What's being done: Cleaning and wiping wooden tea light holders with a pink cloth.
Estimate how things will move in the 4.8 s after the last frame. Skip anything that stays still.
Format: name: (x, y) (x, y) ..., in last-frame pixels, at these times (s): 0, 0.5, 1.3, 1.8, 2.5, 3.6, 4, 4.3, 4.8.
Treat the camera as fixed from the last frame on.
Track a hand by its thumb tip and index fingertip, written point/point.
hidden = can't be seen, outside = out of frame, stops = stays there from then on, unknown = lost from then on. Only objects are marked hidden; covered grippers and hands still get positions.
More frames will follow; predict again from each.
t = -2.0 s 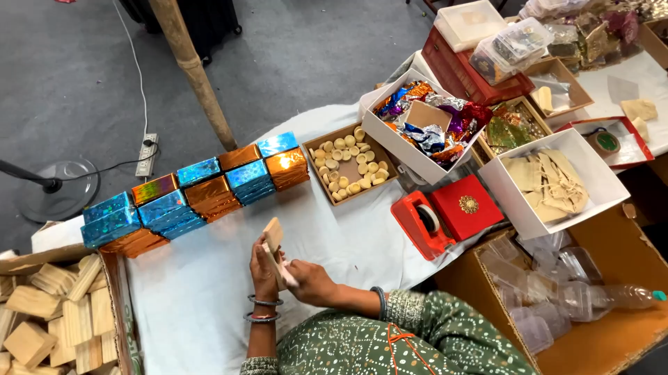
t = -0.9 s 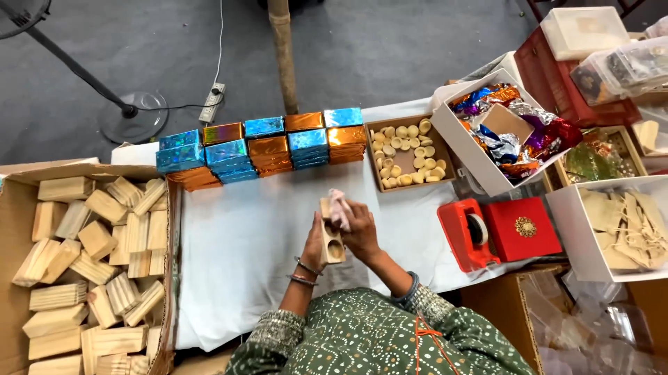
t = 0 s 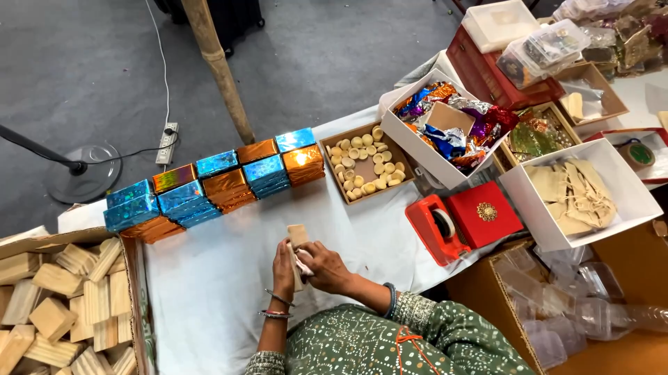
wooden tea light holder with swivel lid: (297, 255) (287, 236) (275, 260) (288, 254) (294, 254) (303, 251) (296, 250) (298, 250) (293, 247)
pink cloth: (304, 261) (307, 262) (302, 265) (299, 278) (315, 254) (333, 224) (324, 229) (325, 227) (303, 257)
left hand: (281, 245)/(294, 237) (278, 253)/(283, 237) (272, 251)/(269, 243) (292, 247)/(285, 240) (277, 243)/(296, 239) (279, 252)/(295, 241) (274, 257)/(292, 243) (277, 257)/(293, 244) (280, 259)/(294, 249)
right hand: (303, 275)/(295, 258) (302, 251)/(295, 251) (299, 265)/(290, 263) (300, 284)/(293, 277) (311, 259)/(304, 250) (329, 227)/(326, 223) (325, 244)/(320, 224) (322, 238)/(323, 219) (304, 267)/(298, 253)

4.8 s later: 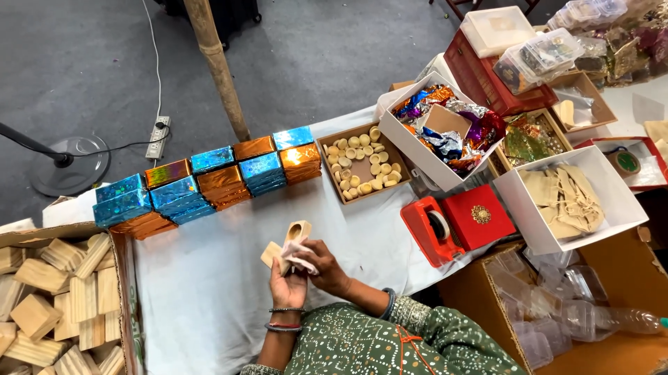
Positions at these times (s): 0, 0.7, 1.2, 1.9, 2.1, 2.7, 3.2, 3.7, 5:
wooden tea light holder with swivel lid: (287, 246) (265, 260) (292, 260) (299, 273) (300, 273) (287, 263) (284, 255) (298, 288) (297, 276)
pink cloth: (299, 256) (318, 265) (285, 244) (291, 222) (296, 220) (316, 222) (292, 247) (293, 242) (285, 273)
left hand: (274, 258)/(288, 247) (240, 257)/(248, 244) (263, 251)/(282, 234) (298, 254)/(301, 253) (294, 253)/(300, 263) (265, 247)/(286, 246) (271, 247)/(287, 250) (283, 250)/(298, 264) (253, 255)/(289, 242)
right hand: (300, 267)/(294, 252) (317, 266)/(312, 264) (280, 263)/(275, 235) (285, 227)/(288, 218) (291, 224)/(293, 215) (312, 225)/(312, 217) (288, 256)/(287, 232) (284, 248)/(283, 233) (283, 278)/(269, 264)

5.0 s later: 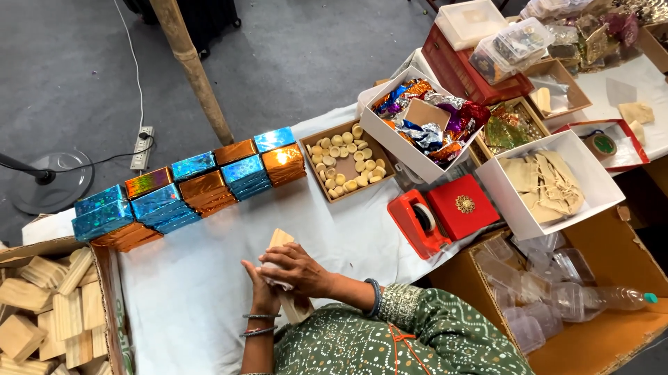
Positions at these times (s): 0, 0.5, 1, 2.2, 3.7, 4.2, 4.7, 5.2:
wooden tea light holder with swivel lid: (289, 281) (289, 287) (288, 270) (282, 258) (273, 258) (265, 255) (265, 252) (277, 252)
pink cloth: (276, 279) (282, 231) (293, 242) (292, 247) (298, 261) (304, 262) (292, 255) (291, 272)
left hand: (243, 263)/(280, 248) (276, 259)/(294, 261) (266, 250)/(286, 250) (258, 252)/(274, 245) (239, 247)/(264, 234) (239, 252)/(253, 241) (263, 256)/(270, 243) (278, 254)/(283, 250)
right hand: (275, 284)/(259, 271) (275, 234)/(276, 227) (287, 241)/(291, 224) (283, 252)/(296, 225) (289, 275)/(288, 247) (291, 284)/(292, 248) (286, 263)/(291, 244) (288, 274)/(283, 261)

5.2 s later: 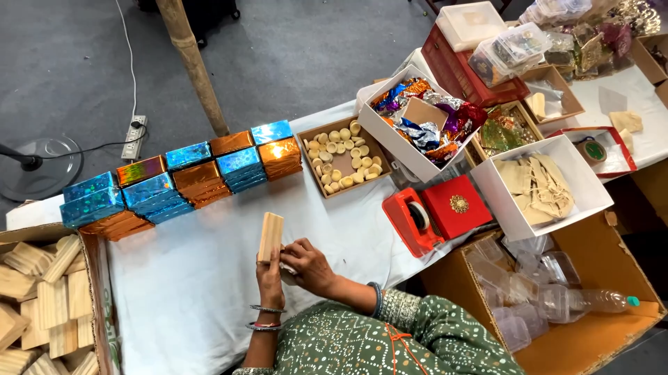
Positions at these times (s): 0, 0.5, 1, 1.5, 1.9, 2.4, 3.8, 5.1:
wooden tea light holder with swivel lid: (272, 247) (270, 250) (270, 249) (277, 249) (258, 245) (271, 242) (264, 240) (262, 241)
pink cloth: (287, 268) (282, 264) (291, 269) (285, 270) (283, 257) (293, 258) (296, 263) (302, 234)
left hand: (273, 249)/(278, 245) (266, 250)/(275, 246) (273, 252)/(268, 246) (277, 251)/(276, 253) (250, 245)/(256, 239) (269, 246)/(268, 242) (255, 242)/(259, 237) (247, 246)/(251, 237)
right hand: (284, 270)/(280, 256) (289, 274)/(278, 263) (278, 260)/(276, 258) (289, 272)/(282, 261) (287, 268)/(284, 253) (289, 264)/(287, 255) (292, 265)/(287, 260) (303, 239)/(302, 227)

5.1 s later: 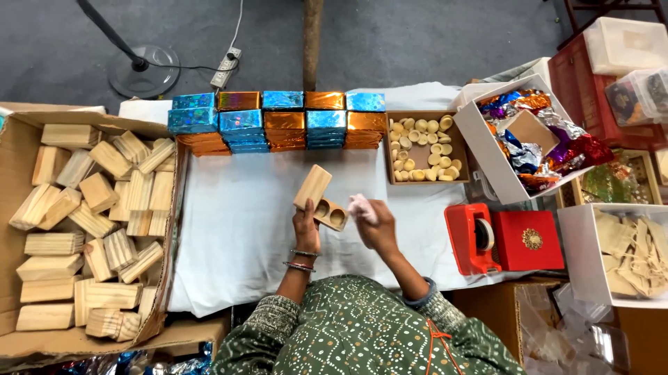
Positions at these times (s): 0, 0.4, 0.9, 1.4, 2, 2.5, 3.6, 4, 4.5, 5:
wooden tea light holder with swivel lid: (320, 201) (341, 208) (330, 242) (328, 235) (321, 237) (320, 236) (319, 223) (328, 249) (329, 235) (314, 218)
pink cloth: (361, 208) (352, 221) (345, 216) (352, 224) (343, 233) (341, 233) (343, 231) (351, 223) (360, 226) (359, 229)
left hand: (306, 201)/(311, 194) (335, 218)/(334, 205) (333, 227)/(347, 231) (318, 215)/(336, 219) (321, 219)/(332, 228) (313, 219)/(328, 223) (315, 202)/(331, 200) (330, 226)/(350, 234) (315, 223)/(323, 224) (311, 218)/(314, 206)
right hand: (360, 213)/(363, 201) (346, 225)/(348, 216) (349, 224)/(348, 212) (349, 228)/(353, 217) (348, 242)/(337, 227) (334, 229)/(331, 223) (342, 240)/(342, 228) (345, 230)/(346, 214) (353, 232)/(359, 215) (351, 222)/(355, 217)

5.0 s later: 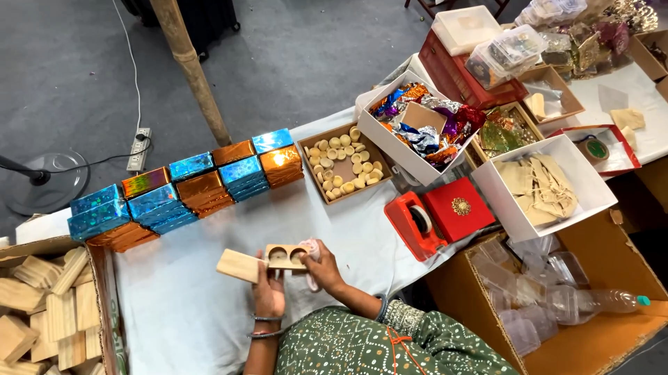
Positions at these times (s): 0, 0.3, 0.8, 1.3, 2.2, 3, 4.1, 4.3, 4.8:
wooden tea light holder with swivel lid: (267, 261) (262, 267) (266, 275) (251, 277) (277, 264) (270, 265) stops
pink cloth: (311, 256) (308, 287) (283, 248) (282, 266) (310, 228) (317, 239) (286, 247) (285, 257) (294, 256)
left hand: (263, 263)/(264, 250) (261, 264)/(253, 250) (251, 262)/(264, 249) (234, 268)/(243, 254) (267, 274)/(272, 263) (274, 272)/(264, 258) (280, 269)/(259, 252) (281, 269)/(265, 252) (285, 267)/(278, 252)
right hand: (301, 252)/(305, 246) (294, 269)/(297, 273) (282, 254)/(280, 250) (276, 283)/(277, 267) (305, 239)/(305, 221) (320, 245)/(313, 234) (292, 253)/(285, 244) (297, 258)/(277, 251) (288, 256)/(282, 246)

